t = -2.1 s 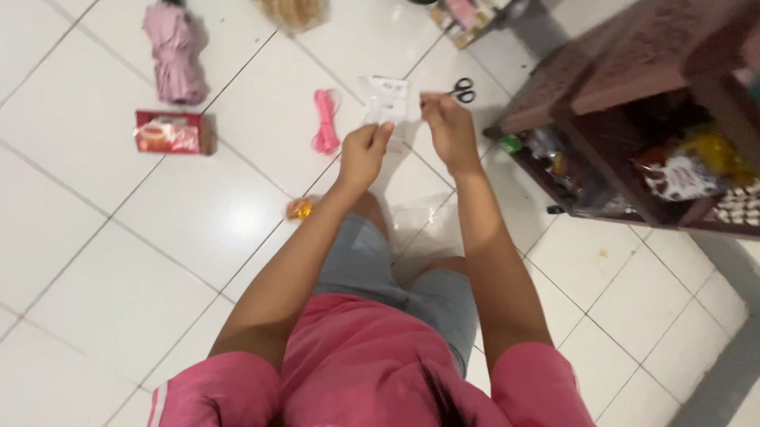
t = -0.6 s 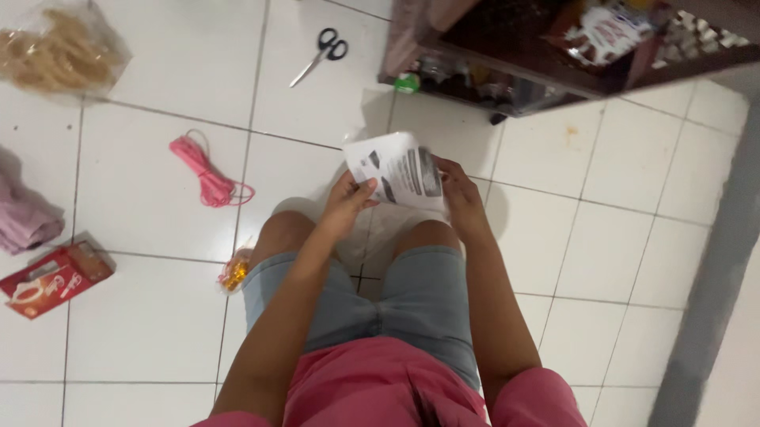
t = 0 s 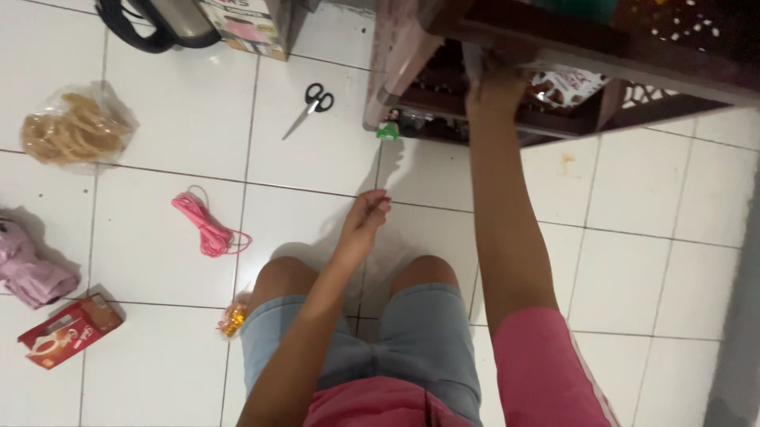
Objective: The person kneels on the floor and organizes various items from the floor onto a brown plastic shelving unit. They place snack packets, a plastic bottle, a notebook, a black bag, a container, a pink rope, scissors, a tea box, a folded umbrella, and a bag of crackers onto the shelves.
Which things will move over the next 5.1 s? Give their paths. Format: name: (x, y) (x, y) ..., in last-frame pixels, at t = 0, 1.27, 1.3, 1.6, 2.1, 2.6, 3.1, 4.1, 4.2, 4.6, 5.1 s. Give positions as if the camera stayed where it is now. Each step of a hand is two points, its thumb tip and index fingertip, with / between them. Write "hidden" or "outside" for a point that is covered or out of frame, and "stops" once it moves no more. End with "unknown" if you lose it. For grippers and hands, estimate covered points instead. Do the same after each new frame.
white printed booklet: (474, 62) hidden hidden hidden hidden (480, 38) stops
small gold ornament: (233, 318) (269, 296) (270, 297) (249, 280) (306, 227) (440, 177) hidden hidden hidden hidden hidden
pink rope bundle: (207, 224) (207, 224) (207, 224) (218, 210) (349, 190) (348, 190) (352, 170) (490, 62) (476, 63) (467, 63) (507, 75)
left hand: (381, 207)/(381, 193) (261, 312)/(240, 285) (260, 315)/(242, 288) (243, 299)/(222, 284) (309, 239)/(291, 220) (407, 221)/(390, 186) (365, 201)/(333, 185) (422, 196)/(422, 179) (413, 202)/(412, 187) (396, 209)/(395, 198) (347, 199)/(347, 191)
right hand: (498, 60)/(493, 47) (252, 245)/(238, 221) (253, 245)/(237, 222) (263, 246)/(255, 220) (359, 219)/(369, 211) (441, 182)/(444, 173) (481, 147)/(477, 137) (531, 82)/(521, 57) (512, 71)/(501, 50) (482, 89)/(498, 54) (376, 175)/(375, 159)

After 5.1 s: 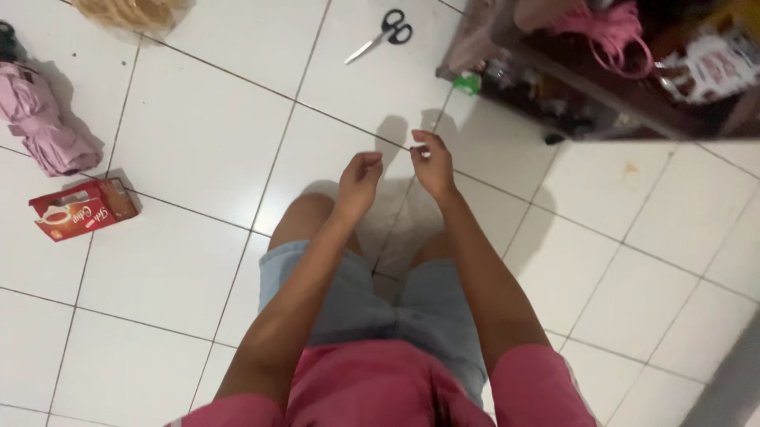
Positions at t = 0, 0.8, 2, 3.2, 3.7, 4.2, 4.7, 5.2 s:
black-handled scissors: (384, 34) (398, 27) outside hidden hidden hidden hidden hidden
small plastic bottle with white tip: hidden hidden outside outside outside (442, 41) (432, 138) (705, 109)
left hand: (379, 163)/(380, 155) (339, 129)/(339, 125) (513, 206)/(517, 197) (446, 171)/(452, 160) (381, 123)/(384, 112) (384, 118)/(385, 107) (408, 147)/(409, 138) (448, 175)/(451, 170)
right hand: (414, 143)/(415, 126) (387, 72)/(394, 71) outside (481, 151)/(501, 126) outside outside (454, 140)/(458, 135) (702, 130)/(717, 121)

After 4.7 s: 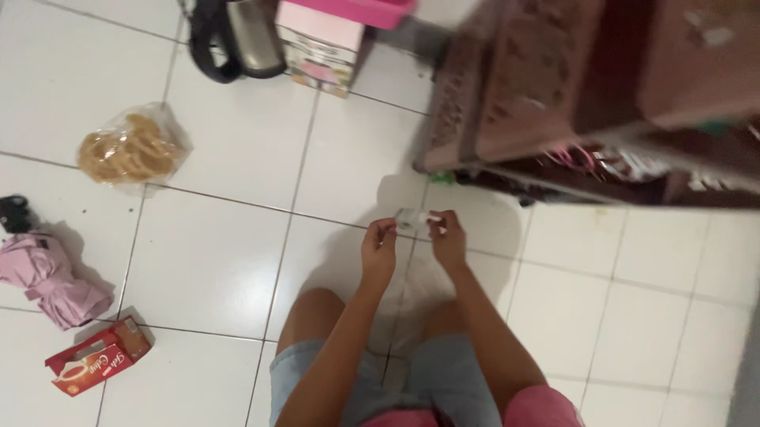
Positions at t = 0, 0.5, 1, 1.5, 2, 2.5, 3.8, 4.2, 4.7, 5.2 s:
pink rope bundle: (568, 158) (568, 158) (568, 158) (568, 158) (568, 158) (568, 158) (568, 137) (571, 175) (586, 133) (565, 248)
small plastic bottle with white tip: (412, 221) (628, 171) hidden hidden hidden hidden hidden hidden hidden hidden
clear empty plastic bag: (418, 297) (418, 297) (418, 297) (418, 297) (418, 297) (399, 290) hidden hidden hidden hidden
left hand: (392, 229)/(392, 221) (434, 249)/(436, 243) (429, 248)/(431, 241) (425, 249)/(427, 243) (390, 263)/(391, 259) (386, 275)/(374, 265) (508, 144)/(517, 122) (492, 204)/(505, 181) (530, 160)/(556, 128) (476, 240)/(470, 206)
right hand: (433, 216)/(436, 211) (638, 183)/(647, 175) (562, 92)/(565, 78) (540, 86)/(535, 78) (435, 249)/(448, 234) (421, 270)/(424, 268) (546, 113)/(544, 111) (496, 122)/(495, 103) (556, 143)/(558, 126) (524, 184)/(533, 159)

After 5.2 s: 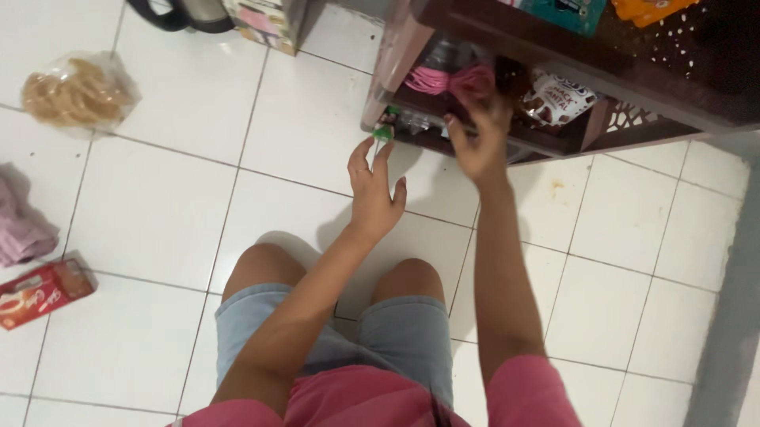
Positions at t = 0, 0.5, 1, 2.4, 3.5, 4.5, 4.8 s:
red tea box: (43, 293) (43, 293) (43, 293) (191, 301) outside hidden outside
folded pink umbrella: (19, 228) (19, 228) (19, 228) (285, 257) (280, 219) stops
left hand: (400, 180)/(389, 141) (275, 288)/(224, 262) (106, 376)/(51, 377) (164, 322)/(166, 317) outside outside unknown
right hand: (449, 120)/(458, 91) (313, 224)/(304, 201) (113, 334)/(102, 319) (257, 316)/(271, 291) outside unknown

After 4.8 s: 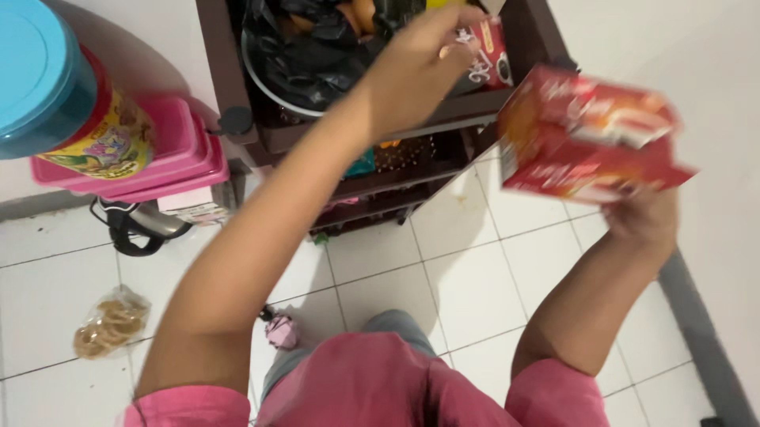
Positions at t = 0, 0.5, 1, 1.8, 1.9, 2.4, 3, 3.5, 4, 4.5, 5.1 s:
red tea box: (588, 136) (451, 167) (439, 143) (433, 142) (431, 143) (435, 137) (435, 137) (417, 140) (403, 93) stops
folded pink umbrella: (280, 329) (280, 329) (280, 329) (280, 329) (280, 329) (280, 329) (280, 329) (280, 329) (280, 329) (280, 329) (330, 318)
orange sauce pouch: (389, 145) hidden hidden hidden hidden (375, 152) (351, 151) hidden hidden hidden hidden
left hand: (467, 57)/(473, 33) (385, 139)/(386, 132) (362, 137)/(360, 129) (366, 137)/(362, 135) (366, 137)/(361, 135) (357, 178)/(358, 148) (330, 207)/(330, 189) (325, 211)/(326, 200) (323, 229)/(324, 219) (254, 314)/(250, 304) (263, 340)/(260, 333)
right hand: (624, 180)/(635, 116) (442, 190)/(495, 164) (405, 145)/(469, 137) (408, 152)/(431, 127) (408, 155)/(433, 130) (398, 183)/(424, 151) (349, 167)/(345, 146) (396, 105)/(398, 87) (353, 181)/(347, 177) (302, 297)/(298, 292) (280, 303)/(286, 276)

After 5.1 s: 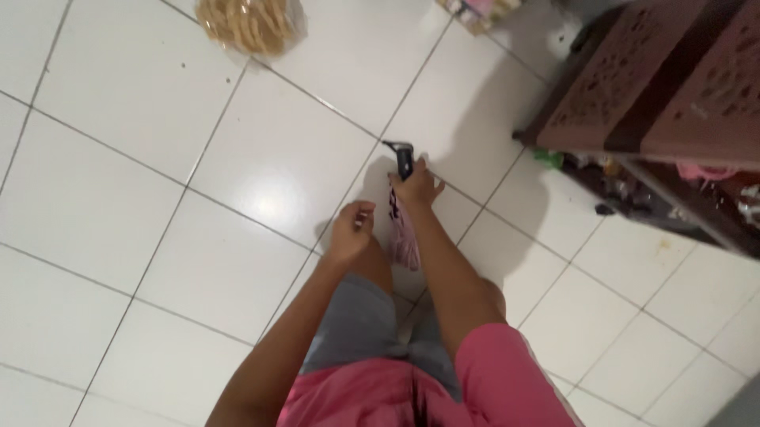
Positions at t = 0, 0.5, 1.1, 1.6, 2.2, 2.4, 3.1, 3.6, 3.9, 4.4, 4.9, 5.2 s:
folded pink umbrella: (405, 219) (422, 255) outside hidden hidden hidden (686, 26) stops
clear bag of crackers: (249, 21) (249, 21) (249, 21) (249, 21) (249, 21) (249, 21) (249, 21) (249, 21) (249, 21) (228, 55) (295, 128) (364, 199)
left hand: (371, 215)/(372, 204) (407, 208)/(403, 211) (644, 326)/(659, 301) outside unknown
right hand: (394, 176)/(421, 155) (403, 233)/(406, 218) (582, 321)/(574, 319) outside unknown

